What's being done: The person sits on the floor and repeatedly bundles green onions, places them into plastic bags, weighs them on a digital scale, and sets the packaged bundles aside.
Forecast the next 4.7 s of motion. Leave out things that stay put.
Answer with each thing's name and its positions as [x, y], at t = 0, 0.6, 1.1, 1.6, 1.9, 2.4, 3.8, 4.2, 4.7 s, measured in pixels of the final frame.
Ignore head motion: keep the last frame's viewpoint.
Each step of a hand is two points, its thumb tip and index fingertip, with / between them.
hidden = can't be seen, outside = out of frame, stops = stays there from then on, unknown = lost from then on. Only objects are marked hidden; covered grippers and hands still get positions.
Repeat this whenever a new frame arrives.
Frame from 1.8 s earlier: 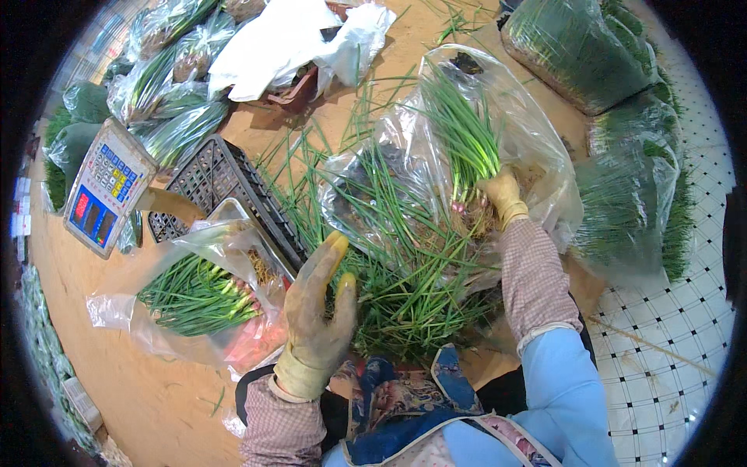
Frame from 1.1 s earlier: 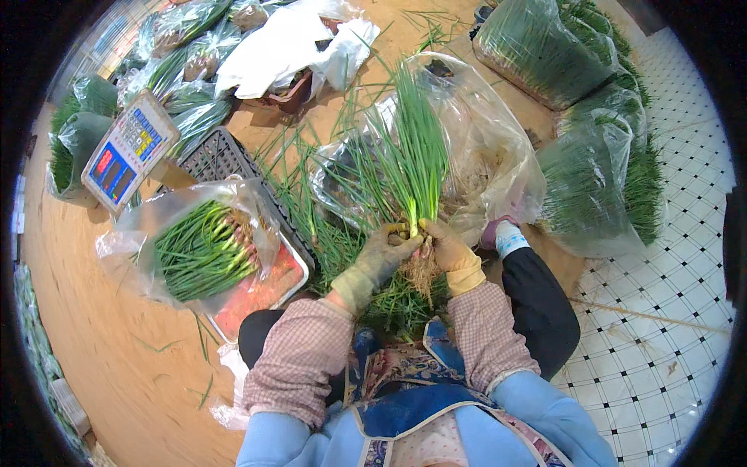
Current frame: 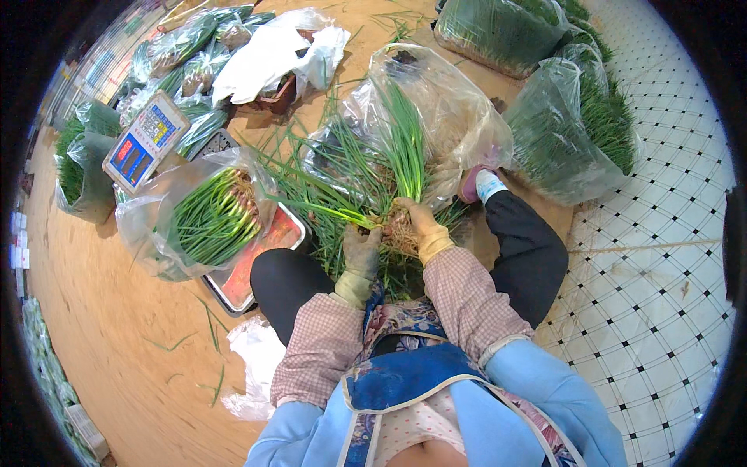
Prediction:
large bunch of green onions: [405, 173] [427, 172] [433, 172] [425, 172] [388, 179] [388, 183] [376, 194] [390, 194] [416, 158]
left hand: [380, 225]/[373, 216] [405, 234]/[387, 198] [380, 221]/[376, 219] [390, 229]/[383, 227] [401, 225]/[403, 219] [388, 230]/[389, 226] [393, 238]/[400, 234] [409, 242]/[402, 230] [400, 231]/[389, 212]
right hand: [402, 198]/[398, 205] [430, 210]/[420, 207] [434, 207]/[425, 208] [418, 211]/[425, 199] [402, 224]/[402, 209] [405, 222]/[415, 198] [416, 230]/[420, 230] [399, 229]/[392, 220] [415, 193]/[398, 192]

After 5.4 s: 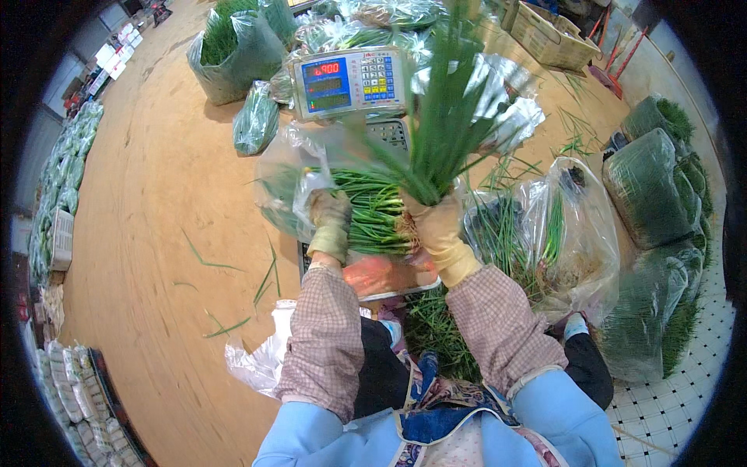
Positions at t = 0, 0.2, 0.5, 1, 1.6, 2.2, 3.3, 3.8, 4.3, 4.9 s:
large bunch of green onions: [441, 146] [350, 195] [346, 198] [355, 207] [345, 204] [360, 201] hidden hidden hidden hidden
small bunch of green onions: [552, 239] [552, 239] [552, 239] [552, 239] [552, 239] [552, 239] [548, 237] [543, 240] [522, 264] [516, 298]
left hand: [344, 192]/[323, 183] [296, 182]/[307, 174] [272, 181]/[256, 170] [276, 193]/[269, 199] [394, 219]/[384, 222] [397, 215]/[390, 199] [499, 291]/[498, 274] [517, 284]/[513, 270] [508, 298]/[502, 284] [496, 309]/[495, 300]
right hand: [404, 193]/[416, 174] [394, 200]/[387, 172] [399, 191]/[395, 187] [399, 205]/[390, 186] [391, 196]/[390, 192] [394, 181]/[399, 183] [536, 262]/[545, 264] [540, 268]/[536, 255] [528, 279]/[528, 276] [526, 297]/[527, 296]

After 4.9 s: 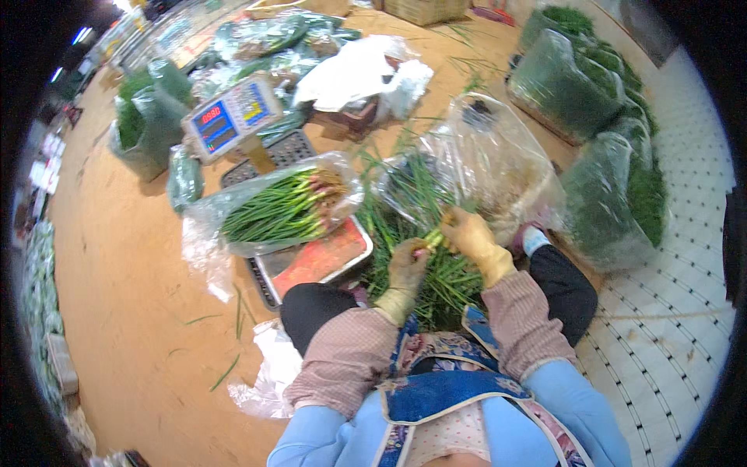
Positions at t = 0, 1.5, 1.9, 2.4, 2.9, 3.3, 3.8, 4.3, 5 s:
small bunch of green onions: [437, 231] [266, 214] hidden hidden hidden hidden hidden hidden hidden
small clear plastic bag of green onions: [280, 207] [257, 226] [264, 221] [261, 220] [269, 214] [261, 217] [274, 246] [299, 245] [304, 238]
left hand: [425, 250]/[420, 242] [163, 249]/[171, 255] [177, 245]/[181, 246] [190, 250]/[182, 245] [202, 269]/[179, 268] [163, 249]/[171, 243] [108, 201]/[122, 176] [335, 213]/[351, 210] [266, 208]/[274, 193]
right hand: [444, 226]/[447, 225] [297, 228]/[296, 224] [279, 232]/[288, 222] [289, 245]/[290, 244] [356, 200]/[375, 182] [349, 172]/[346, 170] [373, 112]/[354, 113] [340, 212]/[342, 211] [386, 168]/[377, 169]

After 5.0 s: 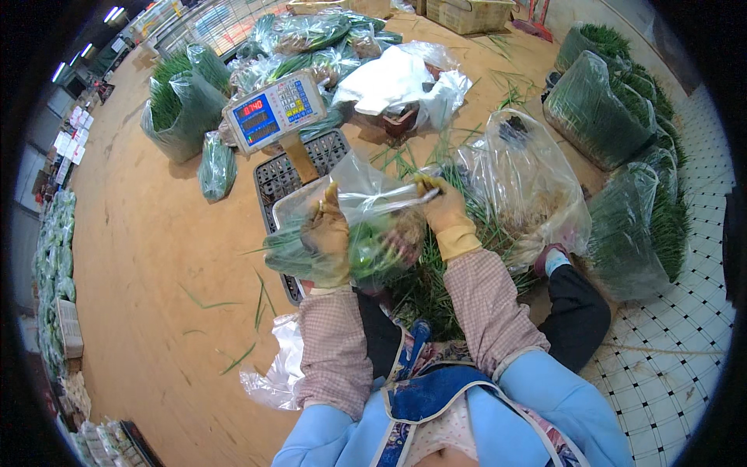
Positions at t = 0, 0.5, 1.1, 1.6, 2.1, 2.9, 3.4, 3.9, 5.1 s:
small clear plastic bag of green onions: [344, 239] [335, 246] [323, 241] [415, 260] outside hidden hidden hidden hidden
large clear sack of green onions: [633, 233] [633, 233] [633, 233] [633, 233] [633, 233] [633, 233] [633, 233] [633, 233] [625, 248]
left hand: [311, 206]/[320, 192] [341, 200]/[361, 189] [366, 192]/[378, 186] [337, 214]/[340, 206] [360, 201]/[361, 193] [403, 234]/[403, 229] [435, 238]/[435, 237] [410, 216]/[411, 212] [637, 204]/[642, 181]
right hand: [430, 181]/[420, 181] [388, 214]/[384, 193] [385, 267]/[382, 254] [469, 217]/[474, 209] [369, 34]/[371, 25] [592, 270]/[591, 264] [630, 302]/[636, 292] [622, 274]/[626, 265] [683, 271]/[694, 271]

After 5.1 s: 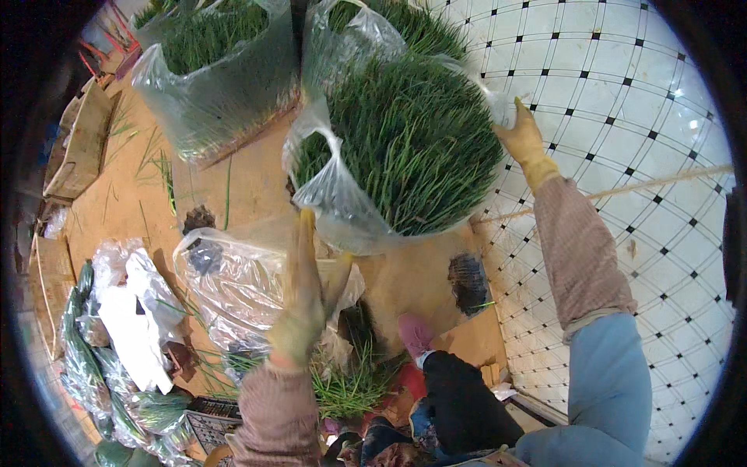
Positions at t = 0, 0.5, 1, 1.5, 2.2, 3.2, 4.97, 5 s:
large clear sack of green onions: [394, 152] [410, 177] [441, 285] [451, 347] [226, 326] [237, 351] outside outside
left hand: [342, 260]/[309, 221] [365, 245]/[370, 253] [383, 329]/[383, 332] [471, 422]/[459, 409] [243, 431]/[250, 425] [282, 406]/[285, 387] [312, 416]/[311, 413] [312, 415]/[311, 412]
right hand: [500, 123]/[519, 98] [494, 190]/[494, 192] [539, 328]/[534, 342] [602, 280]/[593, 268] [268, 297]/[257, 261] [259, 255]/[250, 233] outside outside

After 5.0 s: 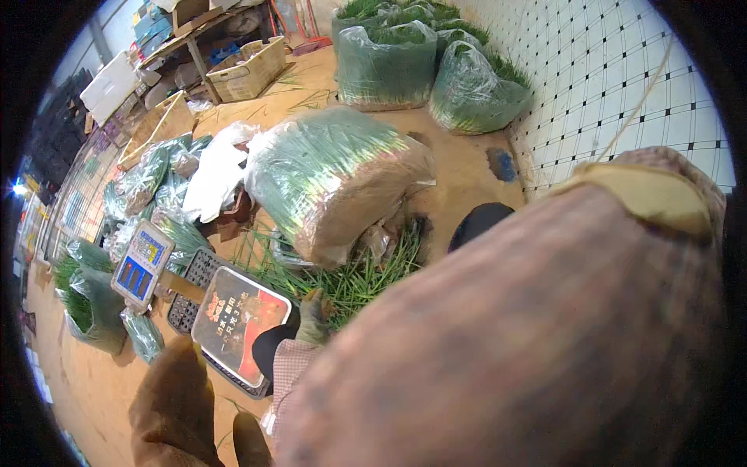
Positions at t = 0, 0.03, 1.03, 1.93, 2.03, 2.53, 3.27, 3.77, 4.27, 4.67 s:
large clear sack of green onions: [336, 181] [336, 181] [289, 151] [285, 146] [286, 143] [299, 140] [309, 155] [306, 103] [307, 127] [318, 164]
left hand: [321, 288]/[322, 288] [322, 288]/[322, 288] [321, 219]/[296, 202] [320, 211]/[299, 198] [320, 213]/[296, 199] [308, 139]/[304, 146] [280, 183]/[280, 190] [285, 151]/[288, 154] [304, 172]/[308, 177] [279, 242]/[279, 246]
right hand: [354, 336]/[347, 319] [350, 341]/[344, 323] [338, 169]/[330, 149] [314, 113]/[317, 102] [307, 125]/[309, 114] [307, 135]/[307, 124] [363, 93]/[361, 90] [304, 150]/[298, 137] [303, 145]/[306, 146] [426, 100]/[422, 95]

